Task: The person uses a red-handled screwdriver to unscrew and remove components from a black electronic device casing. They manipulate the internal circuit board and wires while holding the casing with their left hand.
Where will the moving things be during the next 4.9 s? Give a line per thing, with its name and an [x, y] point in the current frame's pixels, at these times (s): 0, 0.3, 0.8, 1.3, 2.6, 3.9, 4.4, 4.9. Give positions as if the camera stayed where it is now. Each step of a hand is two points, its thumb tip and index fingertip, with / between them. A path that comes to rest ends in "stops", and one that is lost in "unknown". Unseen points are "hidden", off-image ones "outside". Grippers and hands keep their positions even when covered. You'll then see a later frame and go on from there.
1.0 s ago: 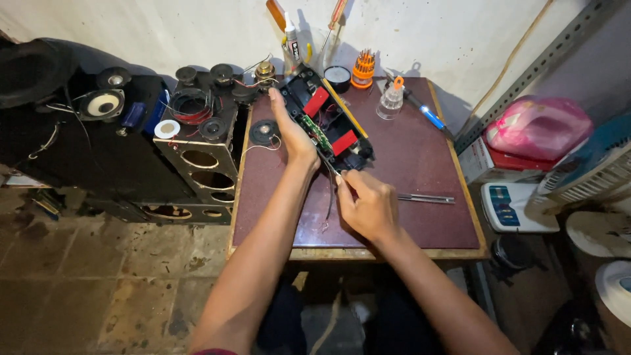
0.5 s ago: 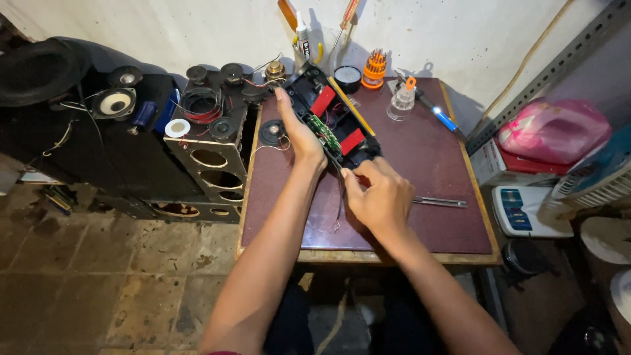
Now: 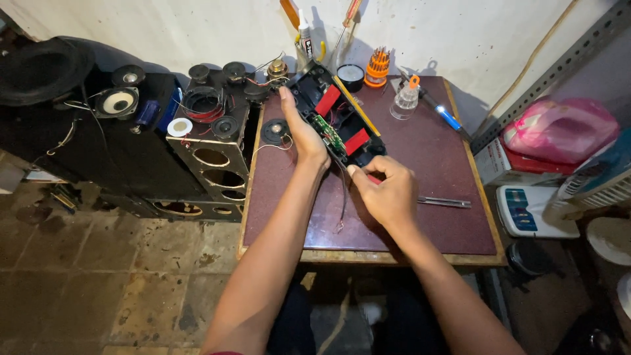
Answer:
red-handled screwdriver: [367, 176] [369, 174] [373, 180] [362, 186] [360, 184] [354, 176] [351, 171] [356, 177]
right hand: [355, 171]/[362, 177] [361, 167]/[365, 175] [366, 175]/[367, 174] [354, 182]/[354, 180] [355, 180]/[356, 179] [349, 177]/[351, 175] [349, 174]/[352, 172] [347, 170]/[349, 170]

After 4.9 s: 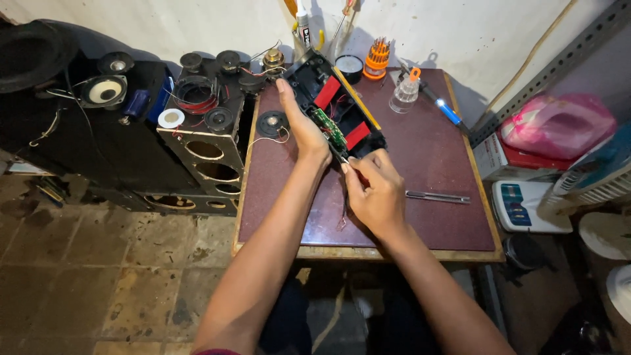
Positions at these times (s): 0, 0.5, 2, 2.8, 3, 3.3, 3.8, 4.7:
red-handled screwdriver: [356, 172] [353, 165] [353, 170] [358, 167] [369, 168] [372, 188] [367, 187] [357, 172]
left hand: [281, 86]/[279, 80] [279, 89]/[282, 79] [284, 88]/[289, 79] [283, 90]/[291, 78] [284, 88]/[291, 77] [286, 87]/[292, 78] [289, 74]/[294, 62] [284, 93]/[286, 85]
right hand: [347, 165]/[348, 164] [343, 159]/[353, 164] [359, 171]/[356, 168] [364, 167]/[354, 158] [374, 171]/[363, 162] [366, 181]/[361, 172] [363, 180]/[357, 171] [358, 181]/[356, 167]

